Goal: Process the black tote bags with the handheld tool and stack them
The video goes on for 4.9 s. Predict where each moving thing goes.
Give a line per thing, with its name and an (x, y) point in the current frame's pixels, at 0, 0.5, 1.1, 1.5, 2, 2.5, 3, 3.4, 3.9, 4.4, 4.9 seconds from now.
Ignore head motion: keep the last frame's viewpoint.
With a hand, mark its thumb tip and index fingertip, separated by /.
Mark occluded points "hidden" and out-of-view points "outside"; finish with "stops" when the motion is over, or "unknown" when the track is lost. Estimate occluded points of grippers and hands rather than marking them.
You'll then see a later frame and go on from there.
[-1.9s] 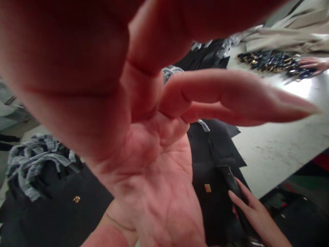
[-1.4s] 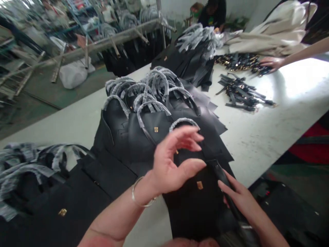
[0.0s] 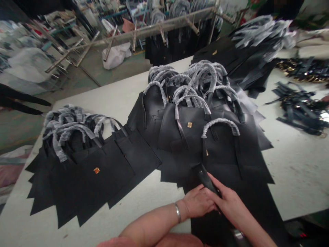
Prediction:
black handheld tool with hose: (211, 187) (214, 190) (219, 193) (207, 194) (207, 190) (206, 189) (205, 186) (205, 184) (204, 174) (203, 187) outside
black tote panel with wrapped handle: (234, 206) (233, 205) (231, 203) (231, 203) (231, 205) (228, 204) (228, 201) (230, 203) (229, 202) (234, 202) (207, 188)

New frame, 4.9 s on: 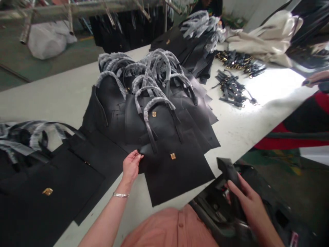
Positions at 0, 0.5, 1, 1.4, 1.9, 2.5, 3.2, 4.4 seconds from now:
black handheld tool with hose: (233, 184) (225, 201) (231, 186) (230, 184) (240, 200) (211, 187) hidden (197, 174)
black tote panel with wrapped handle: (176, 166) (173, 169) (172, 166) (173, 170) outside (177, 182) stops
left hand: (142, 155)/(138, 151) (141, 163)/(137, 158) (143, 165)/(141, 163) (144, 166)/(141, 165) (178, 180)/(177, 159) (182, 181)/(184, 171) (183, 182)/(183, 171) (181, 181)/(183, 176)
right hand: (227, 181)/(232, 172) (222, 197)/(222, 185) (225, 183)/(227, 173) (223, 177)/(223, 170) (237, 197)/(237, 181) (205, 181)/(205, 168) unknown

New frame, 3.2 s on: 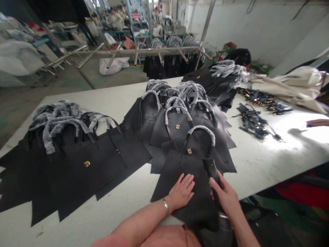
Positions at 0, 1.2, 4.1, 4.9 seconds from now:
black handheld tool with hose: hidden (209, 186) hidden (247, 200)
black tote panel with wrapped handle: (186, 188) (185, 189) (130, 163) (130, 163)
black tote panel with wrapped handle: (190, 151) (190, 151) (188, 162) (189, 168)
left hand: (194, 194)/(195, 184) (191, 192)/(194, 188) (224, 167)/(221, 167) (222, 173)/(222, 171)

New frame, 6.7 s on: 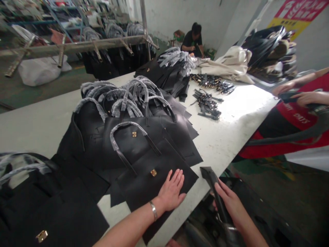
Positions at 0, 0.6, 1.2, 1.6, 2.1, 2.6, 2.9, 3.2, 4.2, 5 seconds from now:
black handheld tool with hose: (216, 191) (209, 179) (198, 180) (187, 180) (181, 170) (196, 171) (195, 171) (195, 177) (162, 186) (150, 195)
black tote panel with wrapped handle: (158, 185) (159, 189) (163, 196) (162, 199) (162, 199) (164, 199) (164, 199) (165, 200) (174, 204) (175, 198)
left hand: (186, 194)/(184, 176) (187, 207)/(187, 186) (190, 221)/(191, 199) (174, 198)/(173, 182) (173, 198)/(173, 183) (173, 198)/(173, 183) (173, 198)/(173, 183) (176, 197)/(175, 182) (161, 210)/(163, 196) (161, 209)/(163, 204)
right hand: (212, 184)/(213, 179) (205, 170)/(204, 165) (194, 173)/(194, 167) (180, 174)/(182, 168) (177, 164)/(179, 159) (190, 161)/(190, 158) (188, 160)/(190, 157) (190, 174)/(196, 165) (153, 179)/(159, 171) (140, 187)/(143, 180)

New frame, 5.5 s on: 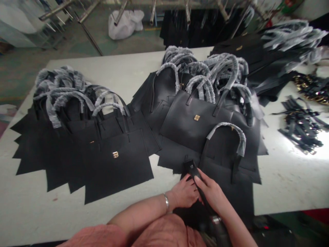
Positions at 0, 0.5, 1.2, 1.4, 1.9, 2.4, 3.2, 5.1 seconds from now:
black handheld tool with hose: (200, 185) (221, 198) (245, 212) (277, 234) (290, 246) (236, 219) (230, 202) hidden
black tote panel with wrapped handle: (216, 199) (213, 204) (215, 203) (217, 203) (212, 213) (200, 198) (197, 196) (160, 180)
left hand: (197, 196)/(198, 194) (199, 195)/(202, 186) (198, 170)/(193, 162) (209, 169)/(202, 166) (235, 181)/(229, 182) (200, 195)/(207, 189) (201, 198)/(206, 194) (150, 155)/(146, 150)
right hand: (194, 175)/(193, 168) (219, 189)/(218, 179) (242, 211)/(243, 195) (271, 231)/(265, 220) outside/(292, 233) (234, 205)/(232, 193) (227, 195)/(228, 183) unknown

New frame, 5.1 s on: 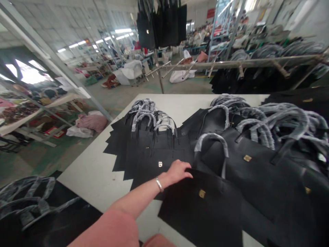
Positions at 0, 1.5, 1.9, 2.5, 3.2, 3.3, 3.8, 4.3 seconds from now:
black tote panel with wrapped handle: (202, 206) (134, 155) (134, 162) stops
black tote panel with gold clasp: (247, 168) (247, 168) (245, 169) (239, 209) (229, 205) stops
left hand: (192, 177)/(189, 170) (161, 152)/(163, 150) (210, 153)/(198, 143) (202, 187)/(200, 174) outside outside outside outside

